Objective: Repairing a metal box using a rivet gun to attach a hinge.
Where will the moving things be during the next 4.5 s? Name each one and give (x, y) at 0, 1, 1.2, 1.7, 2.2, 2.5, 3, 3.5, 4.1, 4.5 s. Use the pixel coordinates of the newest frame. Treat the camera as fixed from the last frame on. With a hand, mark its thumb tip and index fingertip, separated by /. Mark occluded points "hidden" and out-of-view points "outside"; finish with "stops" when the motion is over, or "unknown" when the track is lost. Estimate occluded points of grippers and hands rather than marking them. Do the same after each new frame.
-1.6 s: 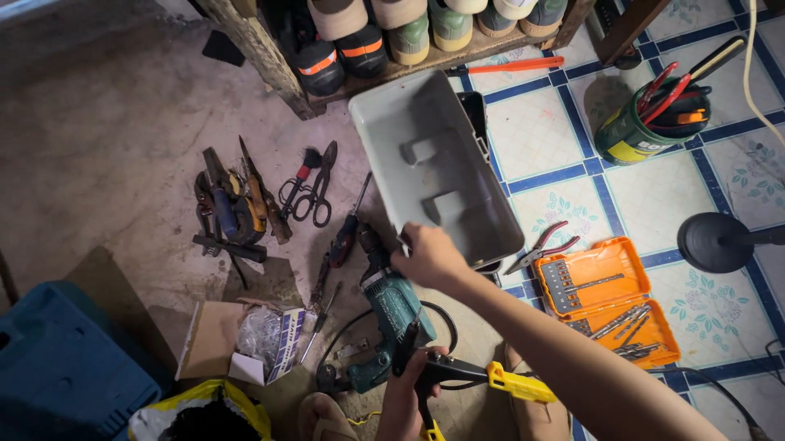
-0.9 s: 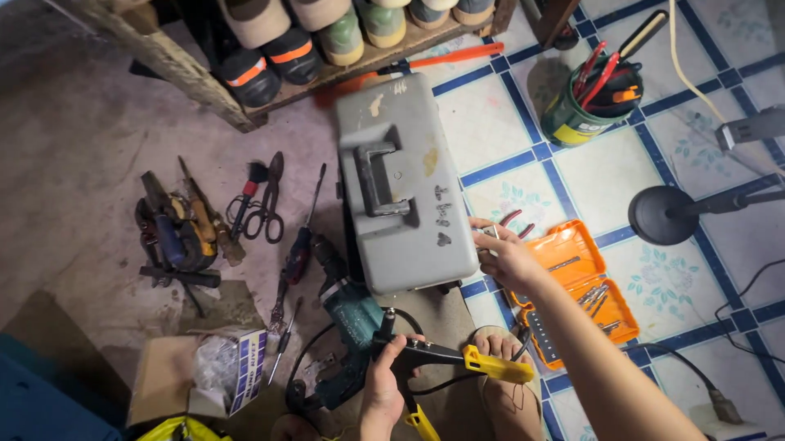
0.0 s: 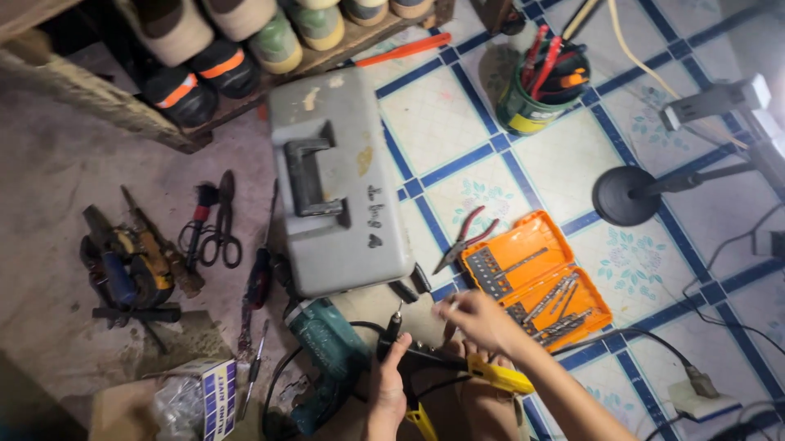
black rivet gun with yellow handles: (423, 364) (444, 362) (465, 348) stops
small silver metal hinge: (449, 306) (457, 316) (455, 306) (453, 288) (468, 295) (475, 278) (474, 288) (472, 283) (460, 282) (456, 280)
left hand: (404, 339)/(406, 333) (432, 329)/(413, 313) (445, 311)/(450, 301) (471, 302)/(470, 293) (487, 303)/(487, 306) (482, 294)/(474, 294) (469, 290)/(470, 298) (468, 284)/(468, 286) (460, 281)/(451, 281) (459, 280)/(452, 279)
right hand: (440, 309)/(443, 311) (461, 313)/(452, 306) (468, 294)/(458, 286) (482, 281)/(470, 268) (482, 292)/(465, 273) (486, 279)/(473, 260) (491, 274)/(477, 258) (483, 271)/(465, 253) (469, 274)/(467, 262) (464, 267)/(453, 254)

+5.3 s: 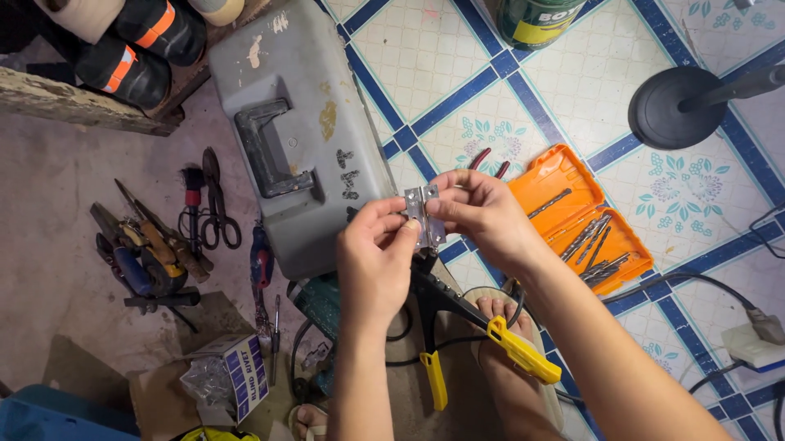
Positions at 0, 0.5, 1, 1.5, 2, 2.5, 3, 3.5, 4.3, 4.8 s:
gray toolbox lid: (300, 137) (300, 137) (308, 151) (305, 153) (307, 156) (309, 163) (352, 203) (408, 196) (456, 179) (454, 164)
small silver metal hinge: (424, 217) (420, 213) (398, 192) (392, 198) (393, 195) (413, 189) (417, 235) (501, 237) (508, 222) (506, 209)
left hand: (416, 221)/(410, 205) (324, 193)/(305, 176) (306, 191)/(270, 163) (305, 192)/(270, 164) (303, 189)/(265, 173) (269, 198)/(238, 205) (291, 243)/(267, 233) (354, 237)/(324, 236) (418, 208)/(416, 199) (494, 235)/(473, 199)
right hand: (439, 202)/(434, 187) (428, 200)/(426, 188) (404, 190)/(400, 173) (396, 191)/(398, 189) (391, 193)/(391, 184) (408, 190)/(402, 181) (408, 236)/(404, 218) (496, 222)/(485, 211) (490, 205)/(495, 197) (508, 175)/(506, 190)

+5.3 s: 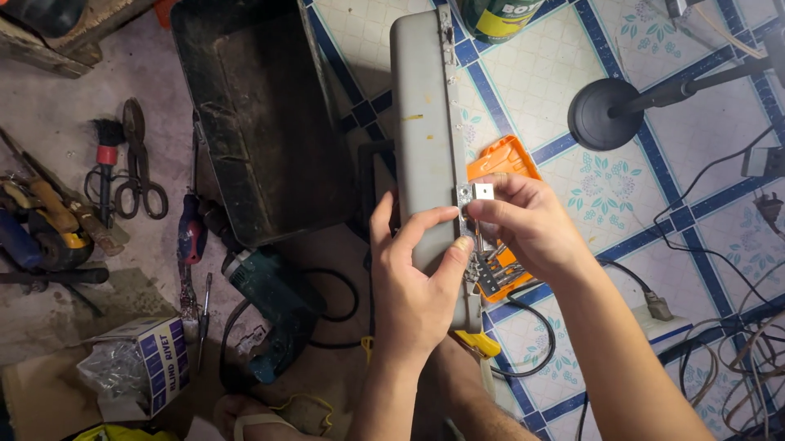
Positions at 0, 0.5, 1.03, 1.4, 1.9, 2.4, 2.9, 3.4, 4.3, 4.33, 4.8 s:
left hand: (466, 243)/(451, 211) (462, 245)/(446, 209) (459, 247)/(445, 212) (460, 249)/(446, 214) (457, 253)/(448, 225) (461, 252)/(446, 225) (461, 251)/(449, 216) (461, 254)/(454, 213) (457, 246)/(432, 208) (453, 245)/(424, 205) (454, 240)/(408, 187)
right hand: (478, 207)/(473, 188) (480, 189)/(470, 191) (473, 218)/(468, 217) (479, 219)/(473, 214) (475, 217)/(480, 224) (471, 216)/(473, 218) (473, 218)/(473, 217) (471, 218)/(471, 213) (478, 227)/(480, 221) stops

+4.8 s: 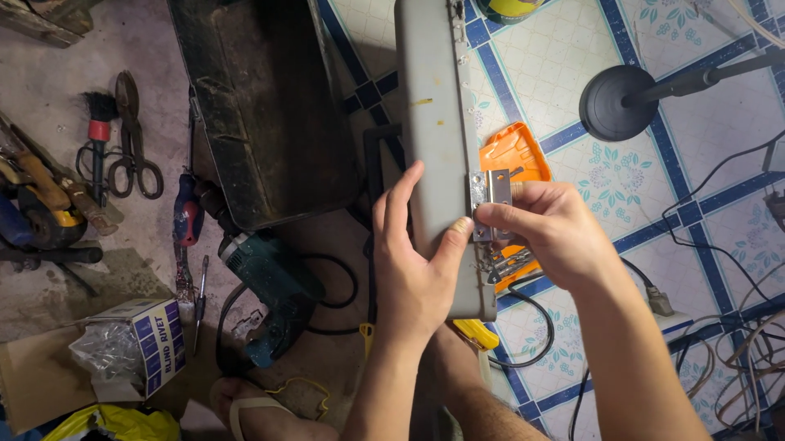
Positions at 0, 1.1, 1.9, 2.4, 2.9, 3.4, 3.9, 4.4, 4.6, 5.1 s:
gray toolbox lid: (442, 147) (428, 150) (419, 148) stops
small silver metal hinge: (492, 202) (477, 207) (513, 187) (491, 195) (482, 193) (484, 194) (482, 194) stops
left hand: (461, 222)/(415, 164) (458, 225)/(401, 167) (451, 223)/(395, 167) (444, 219)/(391, 167) (458, 219)/(392, 163) stops
right hand: (489, 211)/(481, 208) (492, 215)/(488, 213) (520, 194)/(522, 194) (499, 204)/(497, 196) (487, 205)/(489, 197) (490, 206)/(490, 197) (487, 205)/(486, 195) (480, 205)/(475, 202) (479, 207)/(474, 206) (478, 208)/(471, 200)

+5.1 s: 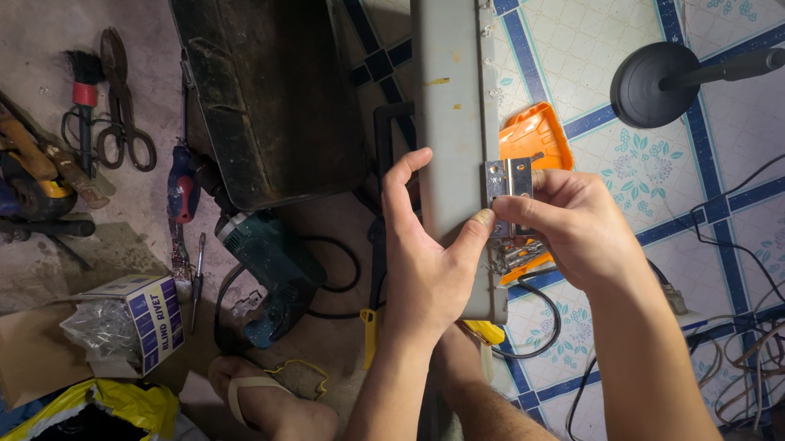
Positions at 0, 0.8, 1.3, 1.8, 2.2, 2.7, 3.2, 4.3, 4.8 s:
gray toolbox lid: (457, 137) (457, 142) (448, 147) (448, 142) (445, 147) (439, 157) (421, 153) (444, 125) (442, 117)
black rivet gun with yellow handles: (486, 331) (486, 331) (486, 331) (365, 281) (342, 309) outside (270, 378) hidden (618, 229)
small silver metal hinge: (509, 195) (501, 196) (496, 187) (500, 184) (499, 188) (482, 194) (463, 195) (479, 193) (482, 187)
left hand: (486, 213)/(428, 152) (377, 274)/(369, 264) (305, 332)/(276, 308) (397, 258)/(366, 261) (384, 276)/(380, 298) (307, 384)/(320, 323) (365, 289)/(346, 241) (401, 255)/(393, 267) (476, 248)/(414, 216)
right hand: (508, 205)/(501, 196) (494, 200)/(497, 198) (494, 189)/(494, 189) (501, 182)/(498, 184) (498, 191)/(497, 194) (478, 197)/(477, 195) (459, 210)/(461, 208) (474, 203)/(483, 209) (466, 201)/(478, 209)

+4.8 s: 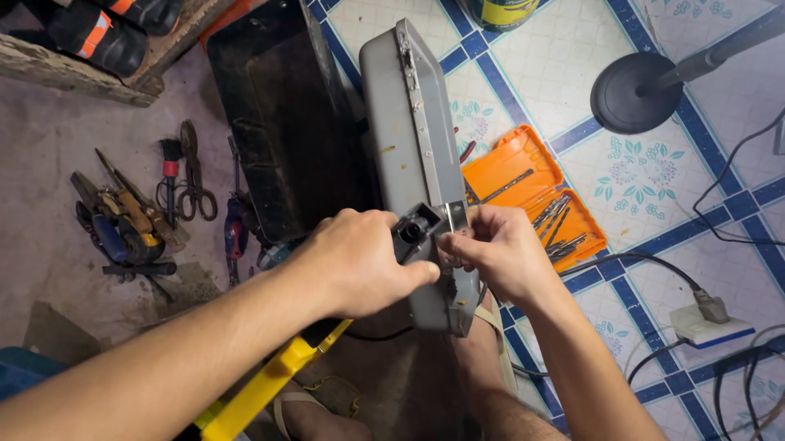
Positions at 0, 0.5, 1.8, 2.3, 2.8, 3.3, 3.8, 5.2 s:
gray toolbox lid: (417, 175) (417, 173) (422, 172) (420, 172) (419, 174) (423, 179) (419, 182) (453, 164)
black rivet gun with yellow handles: (402, 247) (404, 241) hidden hidden (416, 295) (406, 312) (389, 305) hidden
small silver metal hinge: (455, 227) (452, 226) (454, 227) (455, 227) (451, 228) (456, 231) (446, 237) (483, 226)
left hand: (436, 275)/(394, 253) (435, 257)/(398, 260) unknown
right hand: (443, 239)/(454, 245) (444, 236)/(448, 241) (450, 234)/(455, 241) (447, 238)/(456, 246) (447, 240)/(453, 248) (447, 245)/(458, 254) (439, 248)/(444, 252) (479, 243)/(480, 244)

